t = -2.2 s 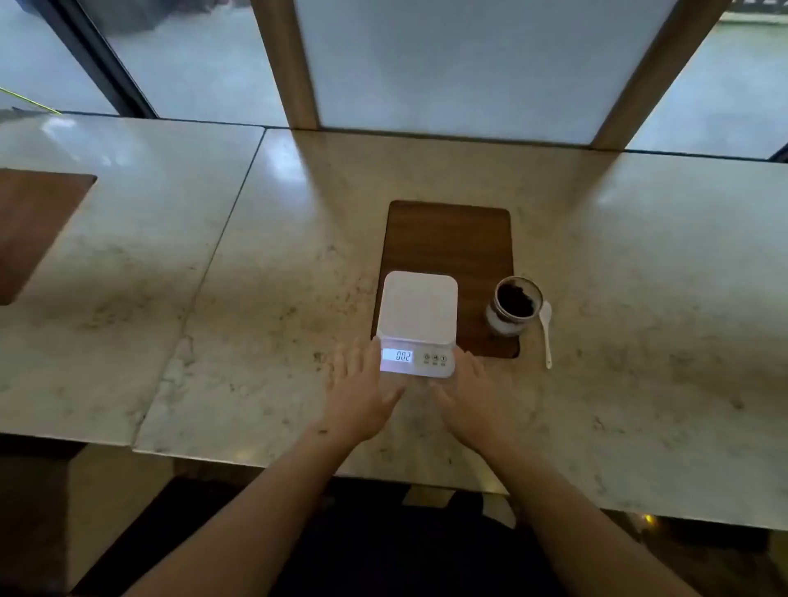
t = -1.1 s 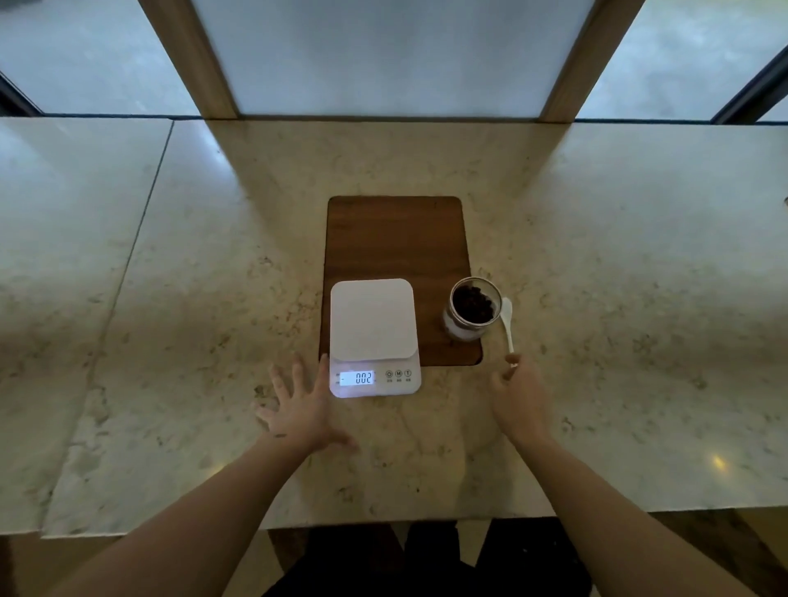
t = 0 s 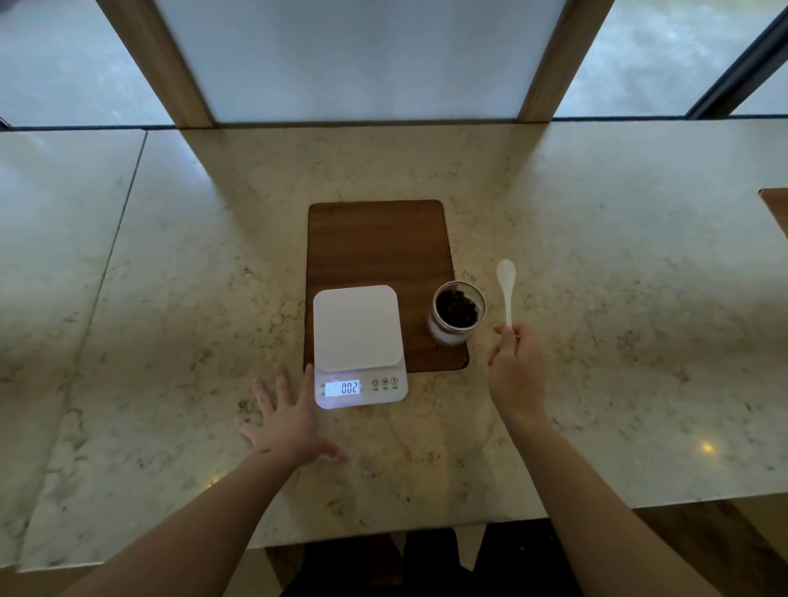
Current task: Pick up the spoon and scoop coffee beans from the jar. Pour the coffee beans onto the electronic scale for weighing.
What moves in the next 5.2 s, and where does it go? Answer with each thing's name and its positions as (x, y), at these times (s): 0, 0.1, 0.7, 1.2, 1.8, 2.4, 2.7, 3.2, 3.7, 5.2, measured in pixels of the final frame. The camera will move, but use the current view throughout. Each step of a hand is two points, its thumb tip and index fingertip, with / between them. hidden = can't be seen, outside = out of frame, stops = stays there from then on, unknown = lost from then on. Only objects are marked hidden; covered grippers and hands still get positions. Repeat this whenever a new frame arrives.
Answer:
white plastic spoon: (507, 291) (492, 292) (485, 305) (480, 305) (470, 315) (472, 313) (475, 313) (480, 311) (457, 290) (368, 321)
right hand: (508, 328)/(491, 330) (500, 326)/(485, 337) (503, 316)/(502, 334) (493, 310)/(493, 324) (490, 318)/(485, 331) (495, 324)/(485, 331) (500, 325)/(490, 330) (508, 324)/(497, 330) (496, 304)/(483, 311) (411, 329)/(401, 337)

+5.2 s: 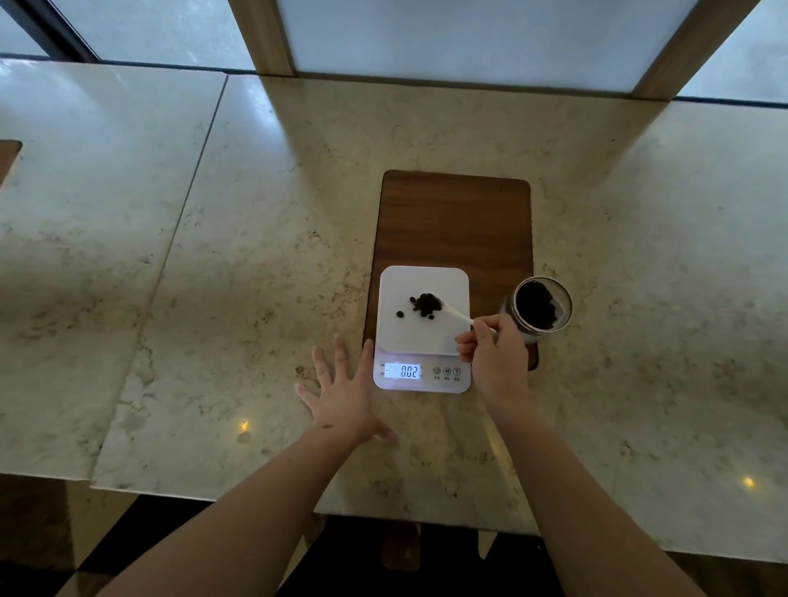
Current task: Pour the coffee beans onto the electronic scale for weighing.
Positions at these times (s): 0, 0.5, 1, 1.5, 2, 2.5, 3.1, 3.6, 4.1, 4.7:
white plastic spoon: (451, 310) (452, 308) (569, 293) (566, 303) (552, 317) (550, 321) (550, 319) (552, 316) stops
right hand: (484, 322)/(474, 329) (483, 325)/(475, 328) (605, 306)/(596, 309) (590, 309)/(586, 319) (576, 323)/(567, 331) (576, 329)/(571, 335) (579, 335)/(574, 336) (582, 336)/(576, 336) (586, 339)/(580, 340) (590, 339)/(582, 338)

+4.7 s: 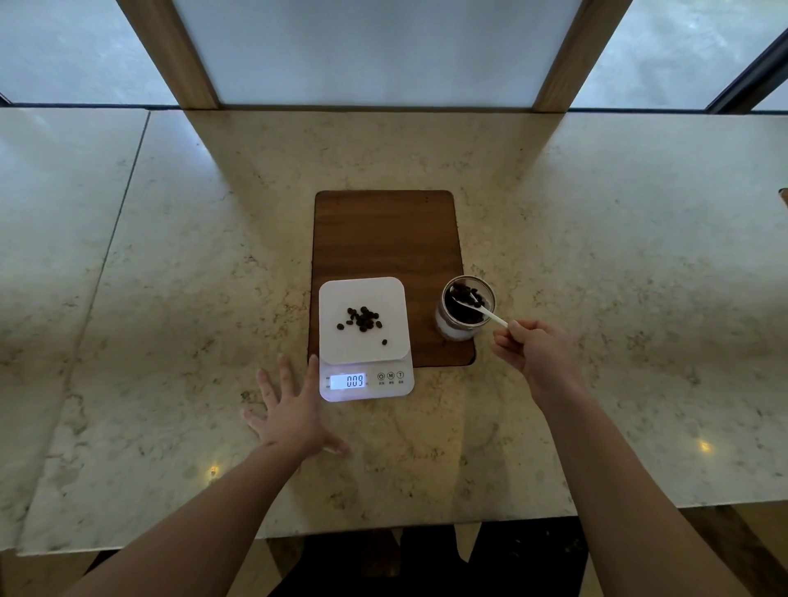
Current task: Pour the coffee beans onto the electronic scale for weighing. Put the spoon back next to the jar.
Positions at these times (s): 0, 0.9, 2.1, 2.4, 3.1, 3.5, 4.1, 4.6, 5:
white plastic spoon: (483, 310) (424, 306) (394, 312) (393, 313) (396, 309) (397, 308) (399, 313) (411, 310) (446, 307)
right hand: (512, 327)/(506, 328) (459, 318)/(449, 321) (421, 326)/(415, 326) (420, 327)/(415, 327) (421, 322)/(417, 322) (422, 326)/(417, 323) (423, 329)/(420, 328) (438, 339)/(433, 335) (464, 344)/(446, 344)

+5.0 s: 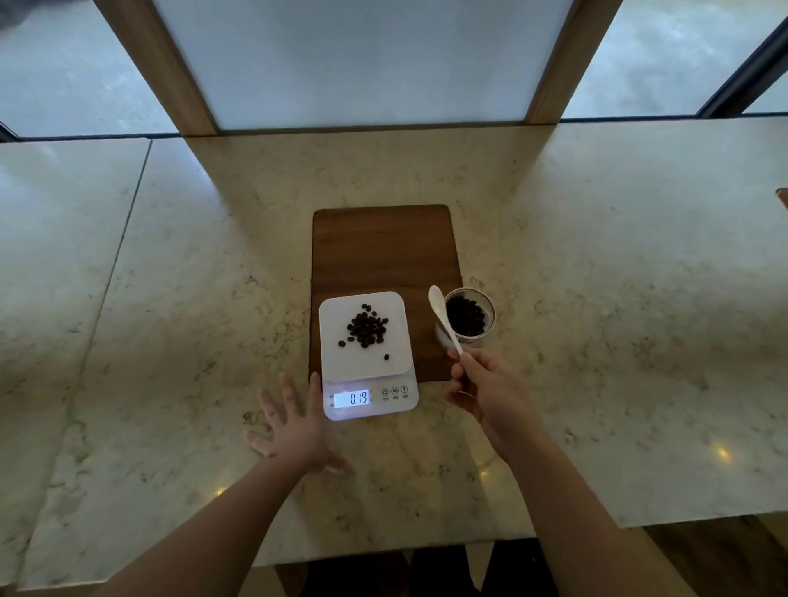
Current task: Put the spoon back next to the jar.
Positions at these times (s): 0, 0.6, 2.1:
white plastic spoon: (445, 320) (529, 330) (506, 330)
right hand: (465, 357)/(446, 357) (531, 360)/(526, 360) (498, 367)/(501, 366)

